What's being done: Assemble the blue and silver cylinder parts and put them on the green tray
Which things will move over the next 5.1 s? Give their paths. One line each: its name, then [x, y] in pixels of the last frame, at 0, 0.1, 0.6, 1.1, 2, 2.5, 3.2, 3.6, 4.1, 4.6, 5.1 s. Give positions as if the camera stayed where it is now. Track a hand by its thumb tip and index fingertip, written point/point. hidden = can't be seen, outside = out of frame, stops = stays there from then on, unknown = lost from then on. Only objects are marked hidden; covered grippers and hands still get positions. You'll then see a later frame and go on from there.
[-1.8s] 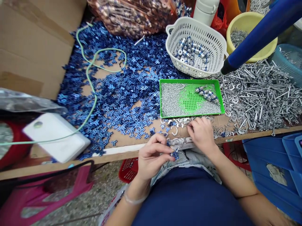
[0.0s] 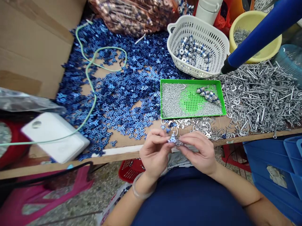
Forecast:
blue Y-shaped piece: [173, 139] [161, 136] [141, 142] [134, 144] [134, 144] [138, 143] [172, 149] [172, 152] [174, 155] [174, 160] [177, 169]
silver crescent piece: [175, 132] [163, 130] [141, 137] [133, 139] [133, 139] hidden hidden hidden hidden hidden hidden
blue Y-shaped piece: hidden hidden hidden hidden hidden [156, 138] [172, 147] [174, 150] [175, 154] [176, 160] [179, 171]
left hand: [171, 143]/[168, 141] [160, 140]/[157, 139] [142, 143]/[136, 144] [134, 145]/[131, 146] [134, 145]/[130, 146] [139, 145]/[135, 145] [171, 151]/[168, 151] [172, 154]/[170, 153] [174, 157]/[173, 155] [172, 176]/[169, 152] [184, 178]/[183, 174]
right hand: [181, 146]/[179, 143] [185, 139]/[182, 135] [185, 132]/[179, 132] [173, 130]/[165, 128] [154, 136]/[150, 136] [158, 138]/[156, 138] [180, 152]/[173, 150] [184, 155]/[173, 153] [184, 156]/[173, 159] [178, 158]/[178, 159] [180, 168]/[178, 171]

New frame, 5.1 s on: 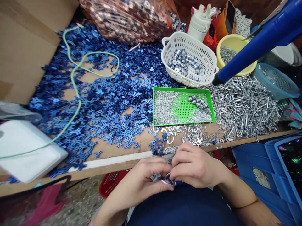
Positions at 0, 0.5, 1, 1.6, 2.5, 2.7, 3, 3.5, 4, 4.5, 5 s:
blue electric screwdriver: [264, 39] [264, 39] [264, 39] [264, 39] [264, 39] [264, 39] [264, 39] [271, 25] [229, 67] [222, 74] [234, 116]
blue Y-shaped piece: [169, 179] [163, 161] [156, 159] [159, 162] [154, 166] [163, 164] [157, 156] [170, 150] [166, 142] [168, 140] [170, 142]
blue Y-shaped piece: [171, 180] [164, 159] [160, 158] [162, 162] hidden hidden hidden hidden hidden hidden hidden
blue and silver cylinder part: hidden [205, 109] [174, 161] [171, 162] [156, 163] [163, 161] [158, 158] [170, 151] [166, 143] [168, 142] [170, 143]
left hand: [176, 187]/[174, 183] [166, 165]/[167, 157] [160, 166]/[164, 152] [163, 169]/[170, 154] [162, 168]/[165, 163] [169, 165]/[169, 160] [160, 158]/[164, 156] [173, 155]/[174, 154] [167, 145]/[171, 143] [171, 143]/[173, 142] [175, 145]/[176, 144]
right hand: [172, 178]/[170, 180] [210, 112]/[210, 110] [188, 167]/[183, 164] [179, 164]/[179, 162] [181, 165]/[181, 156] [176, 187]/[171, 159] [218, 121]/[237, 102] [208, 73]/[227, 49] [181, 95]/[185, 91] [180, 95]/[182, 92] [206, 115]/[201, 115]

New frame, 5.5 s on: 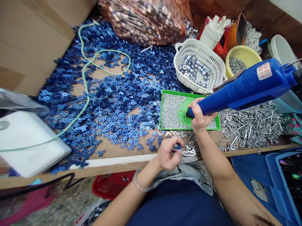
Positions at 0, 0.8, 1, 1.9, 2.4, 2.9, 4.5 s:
blue electric screwdriver: [245, 88] [236, 94] [232, 93] hidden hidden hidden hidden
left hand: [182, 151]/[183, 149] [183, 151]/[183, 149] [182, 150]/[183, 149] [183, 153]/[184, 149] [182, 150]/[183, 146] [180, 145]/[180, 144] [141, 182]/[139, 175]
right hand: [194, 103]/[197, 105] [190, 105]/[194, 105] [189, 104]/[192, 105] [216, 159]/[219, 151] [196, 157]/[197, 149] [201, 162]/[198, 143] [207, 150]/[206, 143]

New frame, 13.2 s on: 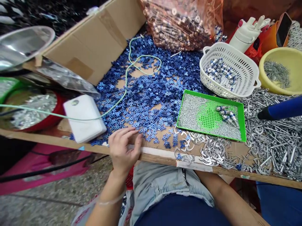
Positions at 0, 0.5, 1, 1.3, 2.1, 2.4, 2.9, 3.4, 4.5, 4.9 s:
blue Y-shaped piece: hidden hidden [177, 147] [182, 163] [195, 171] [195, 173] [197, 170] [197, 171] [189, 167] [190, 170]
silver crescent piece: hidden hidden hidden hidden [199, 161] [197, 167] [203, 170] [200, 167] [185, 168] [187, 169]
left hand: [141, 136]/[139, 132] [171, 132]/[170, 129] [175, 148]/[176, 147] [182, 164]/[182, 161] [192, 172]/[199, 154] [192, 173]/[199, 164] [193, 173]/[198, 157] [192, 172]/[196, 154] [186, 168]/[187, 167] [191, 174]/[189, 170]

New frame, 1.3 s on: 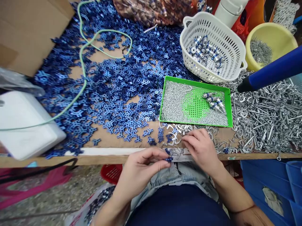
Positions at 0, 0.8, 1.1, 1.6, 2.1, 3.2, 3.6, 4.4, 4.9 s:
blue Y-shaped piece: [169, 160] [182, 168] [182, 170] [183, 169] [184, 170] [176, 163] [177, 168] [182, 174] [171, 166]
silver crescent piece: hidden [186, 157] [184, 163] [190, 166] [187, 163] [173, 165] [173, 168] [178, 172] hidden
silver crescent piece: hidden hidden hidden hidden hidden hidden [189, 143] [186, 167] [175, 159]
left hand: [169, 162]/[168, 158] [180, 169]/[185, 150] [179, 170]/[186, 161] [180, 171]/[183, 156] [179, 169]/[180, 153] [174, 164]/[174, 164] [178, 172]/[176, 169] [183, 177]/[181, 172] [173, 168]/[170, 164]
right hand: [184, 140]/[181, 140] [188, 157]/[189, 152] [189, 165]/[184, 158] [194, 159]/[189, 161] [189, 156]/[185, 157] [183, 135]/[183, 138] [193, 145]/[189, 145] [190, 152]/[186, 153] [188, 139]/[182, 143]

